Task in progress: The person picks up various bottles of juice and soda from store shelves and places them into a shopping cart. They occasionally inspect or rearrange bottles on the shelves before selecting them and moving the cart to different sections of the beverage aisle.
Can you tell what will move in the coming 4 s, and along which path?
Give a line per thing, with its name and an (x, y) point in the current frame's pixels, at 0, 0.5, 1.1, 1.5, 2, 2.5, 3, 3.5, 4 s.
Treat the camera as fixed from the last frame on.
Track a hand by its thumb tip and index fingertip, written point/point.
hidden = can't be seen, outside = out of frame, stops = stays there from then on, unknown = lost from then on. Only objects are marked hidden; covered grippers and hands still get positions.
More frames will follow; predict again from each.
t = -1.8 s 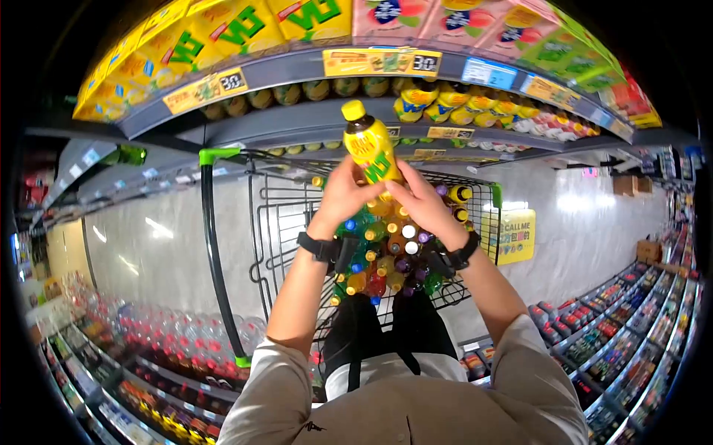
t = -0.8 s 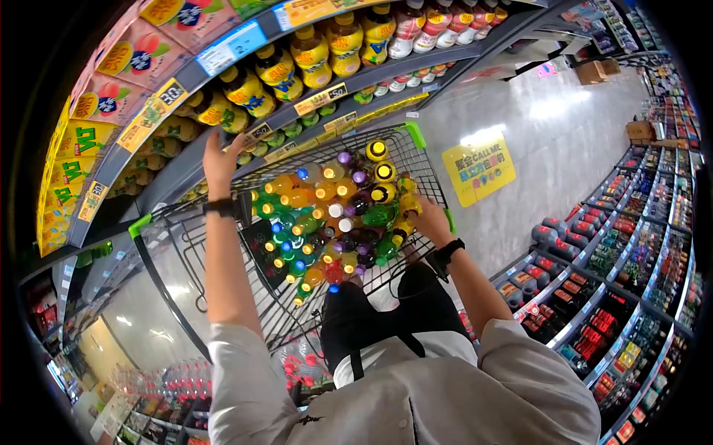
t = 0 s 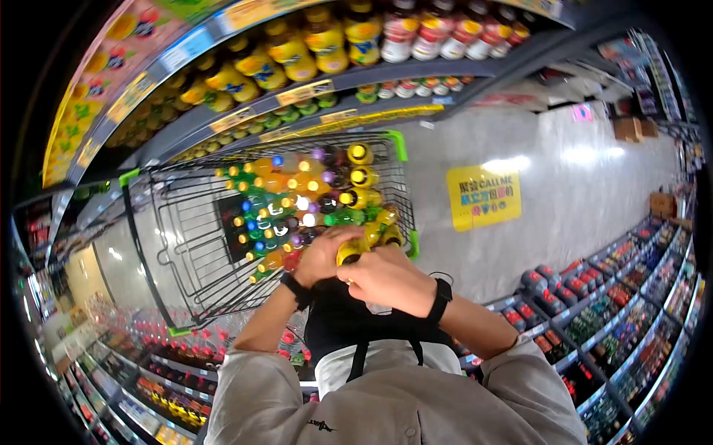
yellow VLT lemon tea bottle: (356, 249) (143, 201) (179, 103) (182, 104) (190, 100) stops
yellow VLT lemon tea bottle: hidden hidden hidden (357, 227) (373, 230) (347, 243) (229, 210) (140, 144) (176, 113)
left hand: (355, 263)/(361, 230) (179, 184)/(169, 170) (197, 112)/(194, 104) (198, 123)/(190, 116) (352, 238)/(357, 230) (352, 261)/(353, 225) (246, 229)/(239, 204) (152, 146)/(140, 135) (178, 124)/(177, 115)
right hand: (352, 279)/(346, 274) (164, 221)/(149, 213) (168, 136)/(157, 125) (369, 213)/(368, 205) (357, 244)/(357, 242) (341, 243)/(340, 234) (205, 197)/(218, 184) (125, 171)/(123, 145) (176, 149)/(177, 131)

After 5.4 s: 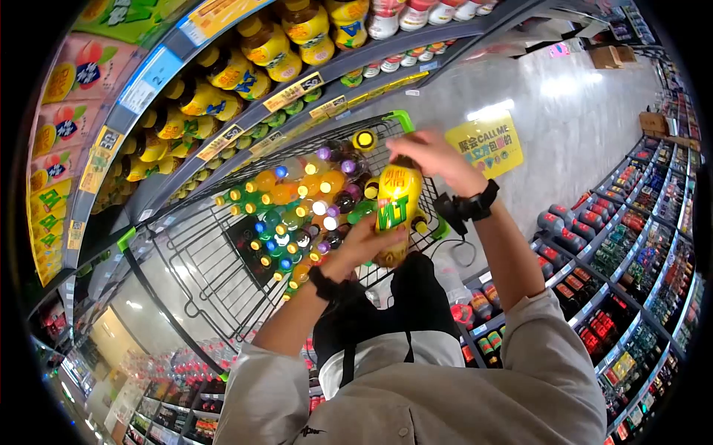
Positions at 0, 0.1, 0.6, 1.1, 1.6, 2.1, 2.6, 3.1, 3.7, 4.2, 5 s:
yellow VLT lemon tea bottle: (396, 209) (375, 226) (179, 274) (129, 183) (135, 175) (132, 186) stops
yellow VLT lemon tea bottle: (369, 172) (369, 172) (369, 172) (371, 178) (373, 184) (375, 189) (396, 226) (263, 303) (106, 237) (111, 229) (113, 221)
left hand: (401, 231)/(399, 214) (381, 248)/(383, 235) (207, 261)/(195, 253) (143, 184)/(128, 183) (152, 173)/(141, 167) (333, 215)/(323, 197) (403, 248)/(378, 190) (301, 306)/(300, 277) (123, 230)/(108, 228) (123, 217)/(109, 216) (129, 212)/(117, 211)
right hand: (387, 144)/(391, 157) (360, 166)/(365, 170) (167, 282)/(163, 270) (156, 221)/(149, 182) (301, 181)/(298, 173) (369, 196)/(369, 183) (412, 212)/(416, 192) (252, 287)/(247, 247) (170, 242)/(155, 217) (207, 190)/(214, 178) (187, 211)/(194, 205)

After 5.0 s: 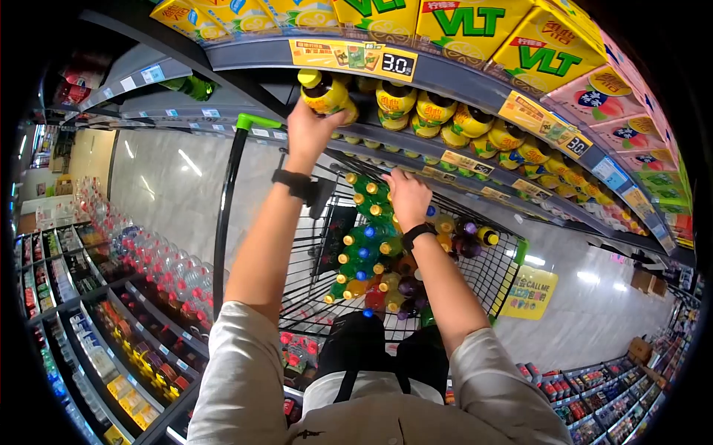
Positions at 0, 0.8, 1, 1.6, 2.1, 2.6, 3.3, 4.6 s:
yellow VLT lemon tea bottle: (326, 96) (357, 87) (358, 90) stops
yellow VLT lemon tea bottle: (487, 236) (487, 236) (487, 236) (471, 259) (464, 329) (382, 263) (321, 90) (319, 88)
left hand: (347, 110)/(327, 91) (371, 106)/(356, 88) (367, 105)/(357, 83) (448, 309)/(454, 286) (476, 353)/(479, 333) (371, 274)/(363, 240) (337, 102)/(327, 83) (440, 339)/(455, 310)
right hand: (384, 174)/(395, 177) (409, 201)/(405, 189) (469, 236)/(472, 227) (473, 270)/(481, 261) (488, 303)/(481, 291) (355, 285)/(366, 248) (376, 225)/(380, 213) (474, 315)/(468, 306)

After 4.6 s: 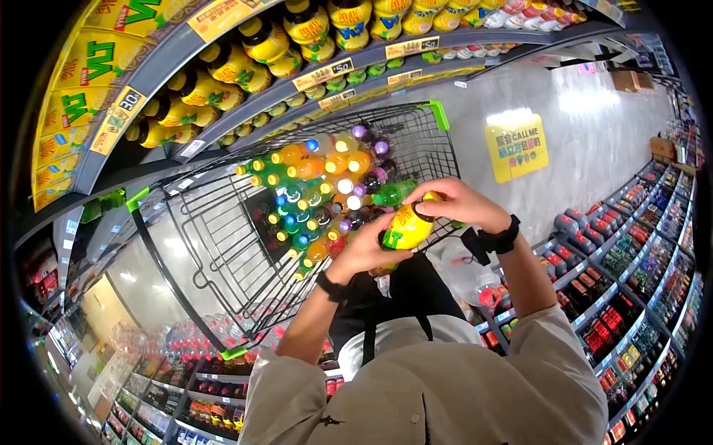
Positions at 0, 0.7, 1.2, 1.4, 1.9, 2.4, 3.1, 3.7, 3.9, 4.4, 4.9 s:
shopping cart with green corners: (301, 222) (301, 222) (301, 222) (301, 222) (301, 222) (301, 222) (302, 210) (312, 215) (308, 222) (269, 257) (234, 263)
yellow VLT lemon tea bottle: (407, 228) (181, 214) (138, 175) (137, 162) (151, 153) (128, 155) (135, 153) hidden hidden hidden hidden
left hand: (408, 253)/(407, 214) (207, 204)/(183, 193) (156, 170)/(151, 165) (154, 149)/(142, 151) (166, 146)/(156, 147) (132, 154)/(124, 155) (180, 286)/(155, 281) (223, 326)/(228, 336) (221, 335)/(227, 343) (190, 335)/(193, 342) (167, 334)/(169, 338)
right hand: (417, 209)/(406, 203) (196, 232)/(174, 186) (145, 219)/(121, 182) (151, 209)/(130, 175) (243, 210)/(237, 191) (372, 229)/(369, 217) (450, 219)/(459, 207) (460, 180)/(461, 180) (456, 191)/(456, 188) (406, 237)/(407, 240) (361, 245)/(365, 249)

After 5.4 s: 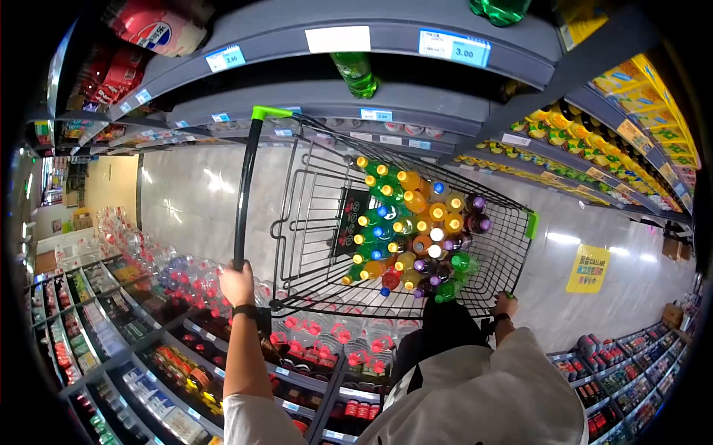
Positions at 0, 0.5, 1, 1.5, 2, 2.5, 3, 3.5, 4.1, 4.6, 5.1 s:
shopping cart with green corners: (390, 228) (366, 230) (359, 221) (354, 210) stops
green soda bottle: (462, 265) (462, 265) (462, 265) (438, 247) (438, 193) (421, 72) (398, 72) (395, 77) stops
green soda bottle: (448, 289) (448, 289) (448, 289) (448, 289) (448, 289) (448, 289) (448, 289) (423, 261) (425, 260) (417, 210) (455, 127)
left hand: (244, 260)/(238, 262) (227, 253)/(220, 260) (219, 249)/(214, 256) (227, 252)/(208, 237) (420, 227)/(407, 191) (417, 117)/(391, 82) (404, 126)/(383, 95) (418, 273)/(413, 261) (429, 261)/(418, 262) (425, 249)/(414, 217) (438, 178)/(425, 137)
right hand: (501, 289)/(497, 292) (489, 278)/(490, 284) (449, 254)/(455, 231) (433, 257)/(439, 231) (411, 219)/(421, 188) (399, 90)/(410, 80) (382, 92)/(392, 75) (423, 202)/(420, 196) (427, 277)/(426, 251) (422, 224)/(417, 212) (436, 149)/(443, 130)

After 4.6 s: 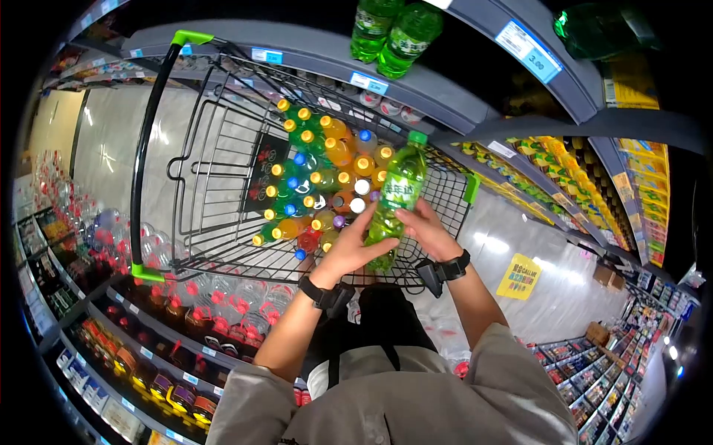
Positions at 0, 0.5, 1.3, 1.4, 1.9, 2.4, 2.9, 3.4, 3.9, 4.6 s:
shopping cart with green corners: (306, 178) (306, 178) (306, 178) (306, 178) (306, 178) (288, 188) (260, 202) (211, 207) (190, 204) (190, 172)
green soda bottle: (399, 195) (475, 116) (448, 55) (446, 56) (443, 61) stops
left hand: (395, 240)/(384, 200) (430, 164)/(427, 116) (422, 119)/(419, 81) (409, 138)/(411, 114) (279, 249)/(280, 232) (146, 228)/(141, 239) (141, 263)/(139, 268) (131, 266)/(128, 271) (116, 249)/(113, 254) (85, 214)/(84, 217)
right hand: (395, 210)/(388, 196) (434, 132)/(445, 114) (427, 77)/(429, 70) (425, 77)/(430, 66) (404, 194)/(404, 182) (398, 190)/(395, 181) (374, 195)/(371, 187) (347, 187)/(344, 181) (327, 188)/(326, 178) (251, 167)/(250, 156)

